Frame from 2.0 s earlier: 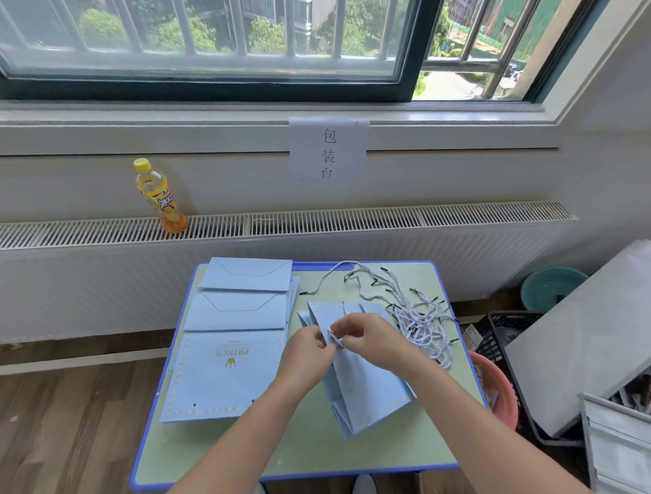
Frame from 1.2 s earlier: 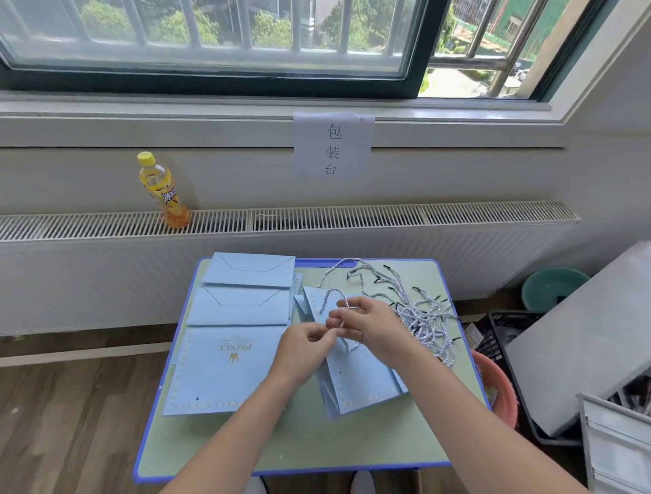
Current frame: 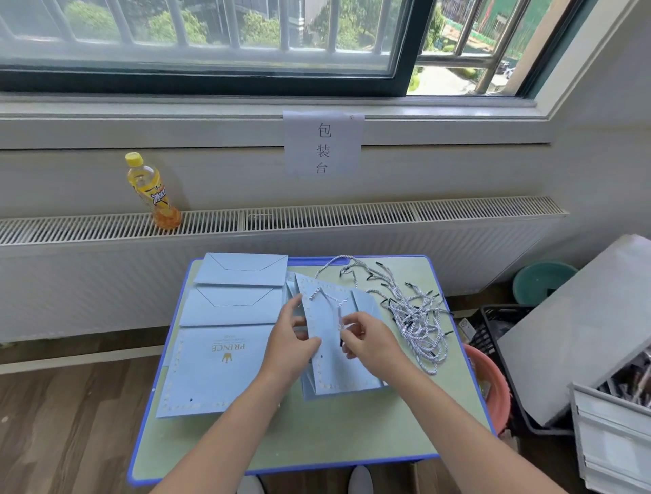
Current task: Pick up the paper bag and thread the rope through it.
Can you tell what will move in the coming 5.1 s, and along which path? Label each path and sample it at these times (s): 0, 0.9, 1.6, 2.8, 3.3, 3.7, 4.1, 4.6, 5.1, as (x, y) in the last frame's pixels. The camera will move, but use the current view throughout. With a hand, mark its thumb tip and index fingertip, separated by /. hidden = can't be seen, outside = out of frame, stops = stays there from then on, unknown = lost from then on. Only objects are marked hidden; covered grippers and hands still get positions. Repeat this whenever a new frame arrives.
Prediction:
light blue paper bag: (339, 341) (345, 338) (351, 331) (368, 340) (362, 343) (360, 356) (359, 358) (348, 334) (342, 325)
white twisted rope: (335, 308) (336, 318) (342, 310) (357, 319) (347, 318) (346, 338) (351, 338) (349, 311) (344, 308)
left hand: (319, 338)/(309, 299) (305, 357)/(315, 339) (330, 350)/(333, 330) (321, 334)/(347, 325) (332, 313)/(341, 325) (329, 330)/(331, 332) (324, 331)/(325, 334) (317, 315)/(320, 303) (314, 301)/(321, 289)
right hand: (345, 333)/(340, 330) (336, 360)/(341, 361) (336, 344)/(337, 352) (359, 335)/(363, 320) (347, 346)/(347, 335) (348, 313)/(353, 304) (363, 312)/(363, 319) (328, 353)/(331, 346) (349, 327)/(343, 321)

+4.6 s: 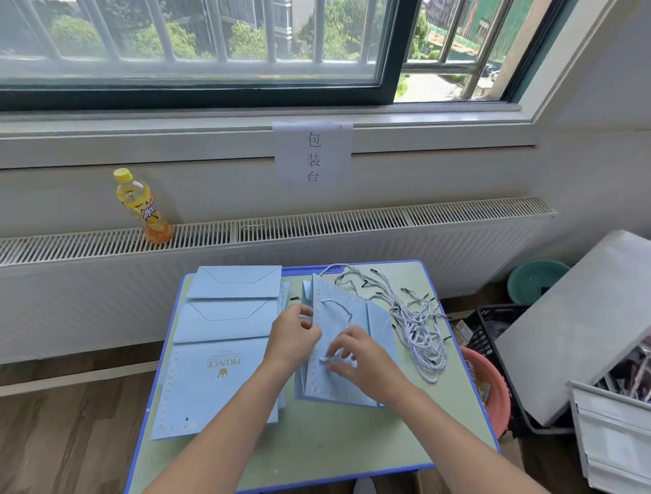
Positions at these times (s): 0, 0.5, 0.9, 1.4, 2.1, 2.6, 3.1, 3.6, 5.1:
light blue paper bag: (344, 344) (337, 336) (358, 333) (380, 320) (387, 320) (397, 320) (395, 319) (392, 320) (359, 329)
white twisted rope: (344, 321) (339, 318) (368, 338) (428, 372) hidden hidden hidden hidden hidden
white twisted rope: hidden hidden hidden (345, 317) (375, 324) (373, 323) (357, 315) (368, 314) (360, 342)
left hand: (312, 327)/(315, 315) (309, 313)/(315, 301) (328, 302)/(348, 281) (345, 288)/(354, 283) (380, 340)/(381, 335) (374, 340)/(372, 343) (362, 344)/(366, 341) (394, 342)/(396, 344) (336, 298)/(334, 294)
right hand: (325, 365)/(327, 357) (345, 337)/(338, 332) (353, 300)/(352, 296) (391, 296)/(382, 284) (398, 295)/(389, 283) (409, 293)/(398, 281) (406, 293)/(396, 281) (396, 297)/(394, 312) (393, 307)/(401, 302)

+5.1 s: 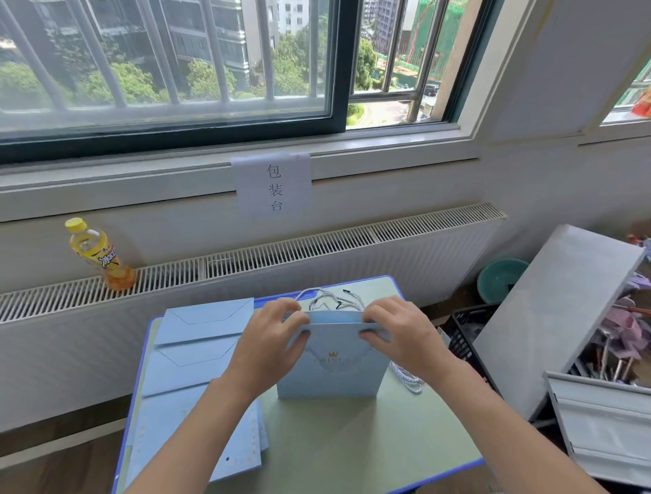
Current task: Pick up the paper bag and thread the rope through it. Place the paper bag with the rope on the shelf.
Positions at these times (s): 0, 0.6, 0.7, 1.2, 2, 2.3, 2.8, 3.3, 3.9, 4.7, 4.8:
light blue paper bag: (332, 354) (328, 356) (328, 357) (329, 357) (328, 399) (325, 399) (327, 401) (344, 418) (205, 453) hidden hidden
white twisted rope: (334, 368) (330, 360) (330, 360) (331, 357) (325, 380) (322, 384) (323, 385) (336, 397) (189, 438) hidden hidden
left hand: (306, 326)/(303, 323) (303, 335)/(301, 334) (302, 331)/(299, 318) (289, 322)/(289, 311) (325, 440)/(311, 407) (332, 443)/(313, 408) (328, 450)/(317, 416) (318, 457)/(293, 434) outside unknown
right hand: (362, 328)/(369, 322) (358, 329)/(359, 320) (357, 324)/(355, 315) (359, 317)/(363, 307) (352, 383)/(346, 359) (342, 410)/(338, 383) (351, 412)/(355, 386) (376, 406)/(390, 401) (245, 429)/(245, 360) outside outside

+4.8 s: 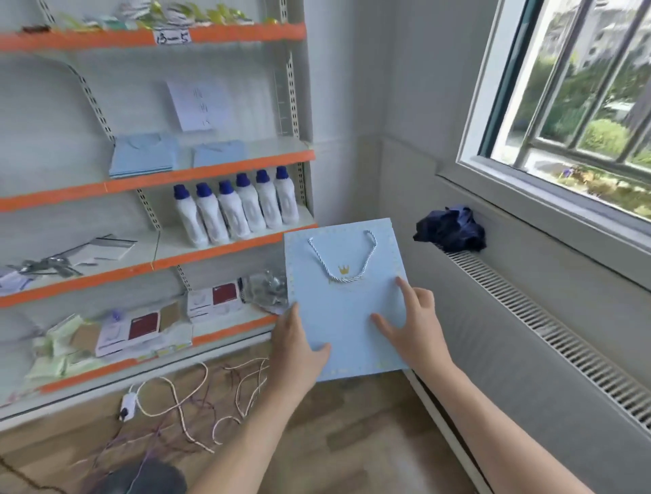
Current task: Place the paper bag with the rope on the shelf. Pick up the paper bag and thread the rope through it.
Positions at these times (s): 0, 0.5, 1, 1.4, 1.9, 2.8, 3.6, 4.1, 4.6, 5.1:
light blue paper bag: (347, 299) (294, 169) (247, 134) (214, 137) (218, 144) (214, 140) hidden hidden hidden hidden
white twisted rope: (344, 278) (290, 155) (245, 124) (214, 129) (216, 136) (215, 131) hidden hidden hidden hidden
left hand: (327, 345)/(297, 302) (289, 202)/(268, 189) (243, 156)/(232, 151) (209, 152)/(202, 150) (212, 159)/(206, 158) (248, 142)/(241, 129) (418, 271)/(430, 254) (564, 476)/(604, 466) outside outside
right hand: (375, 317)/(400, 278) (309, 186)/(316, 169) (262, 148)/(269, 146) (226, 146)/(235, 146) (230, 154)/(240, 153) (257, 143)/(262, 131) (436, 289)/(463, 279) outside unknown

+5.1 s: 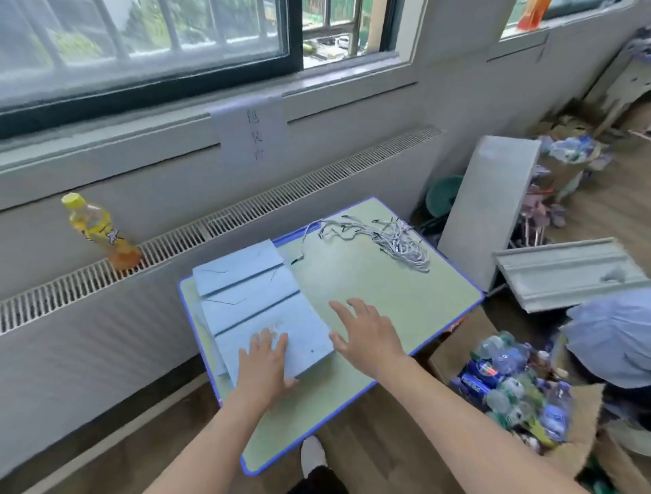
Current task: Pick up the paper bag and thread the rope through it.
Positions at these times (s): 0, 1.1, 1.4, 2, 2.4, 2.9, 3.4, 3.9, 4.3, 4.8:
light blue paper bag: (264, 328) (328, 267) (358, 251) (358, 275) (354, 287) (354, 294) (353, 294) (351, 283) (358, 282) (362, 282)
white twisted rope: (309, 226) (309, 226) (309, 226) (309, 226) (309, 226) (309, 226) (307, 227) (326, 229) (339, 241) (337, 245)
left hand: (298, 374)/(282, 328) (342, 239)/(342, 253) (357, 215)/(370, 224) (374, 205)/(362, 222) (334, 255)/(333, 249) (318, 283)/(317, 268) (311, 277)/(316, 272) (316, 261)/(322, 263) (328, 253)/(337, 257) (334, 253)/(353, 235)
right hand: (332, 329)/(332, 296) (353, 229)/(339, 204) (369, 196)/(357, 183) (351, 200)/(339, 198) (349, 235)/(334, 229) (337, 237)/(328, 235) (299, 257)/(293, 261) (318, 228)/(313, 232) (340, 242)/(337, 244) (340, 241)/(336, 245)

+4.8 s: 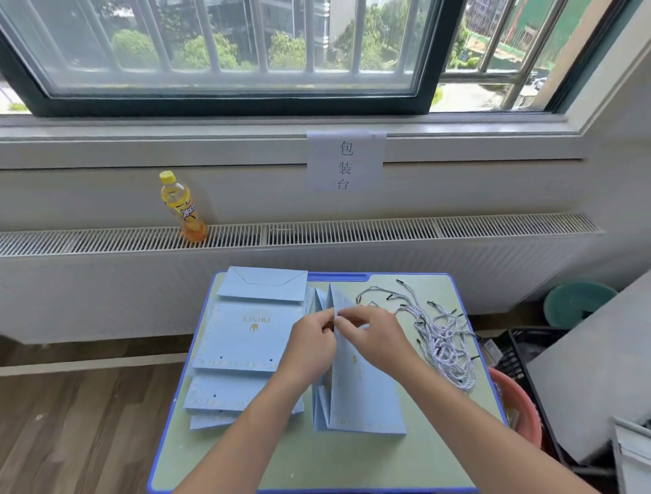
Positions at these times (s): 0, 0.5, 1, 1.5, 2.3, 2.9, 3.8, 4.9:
light blue paper bag: (356, 372) (365, 378) (376, 368) (374, 379) (367, 377) (364, 373) (356, 363) (348, 346)
white twisted rope: (340, 320) (361, 323) (375, 322) (378, 352) (346, 325) (352, 316) (347, 345) (355, 335)
left hand: (323, 330)/(354, 321) (348, 314)/(351, 320) (343, 335)/(347, 335) (350, 339)/(354, 333) (347, 341)/(350, 345) (336, 342)/(341, 332) (322, 380)/(331, 348) (345, 363)/(347, 353)
right hand: (337, 320)/(334, 321) (360, 328)/(355, 317) (388, 317)/(394, 320) (362, 327)/(355, 324) (345, 304)/(349, 305) (344, 349)/(347, 352) (338, 381)/(340, 382) (356, 371)/(353, 363)

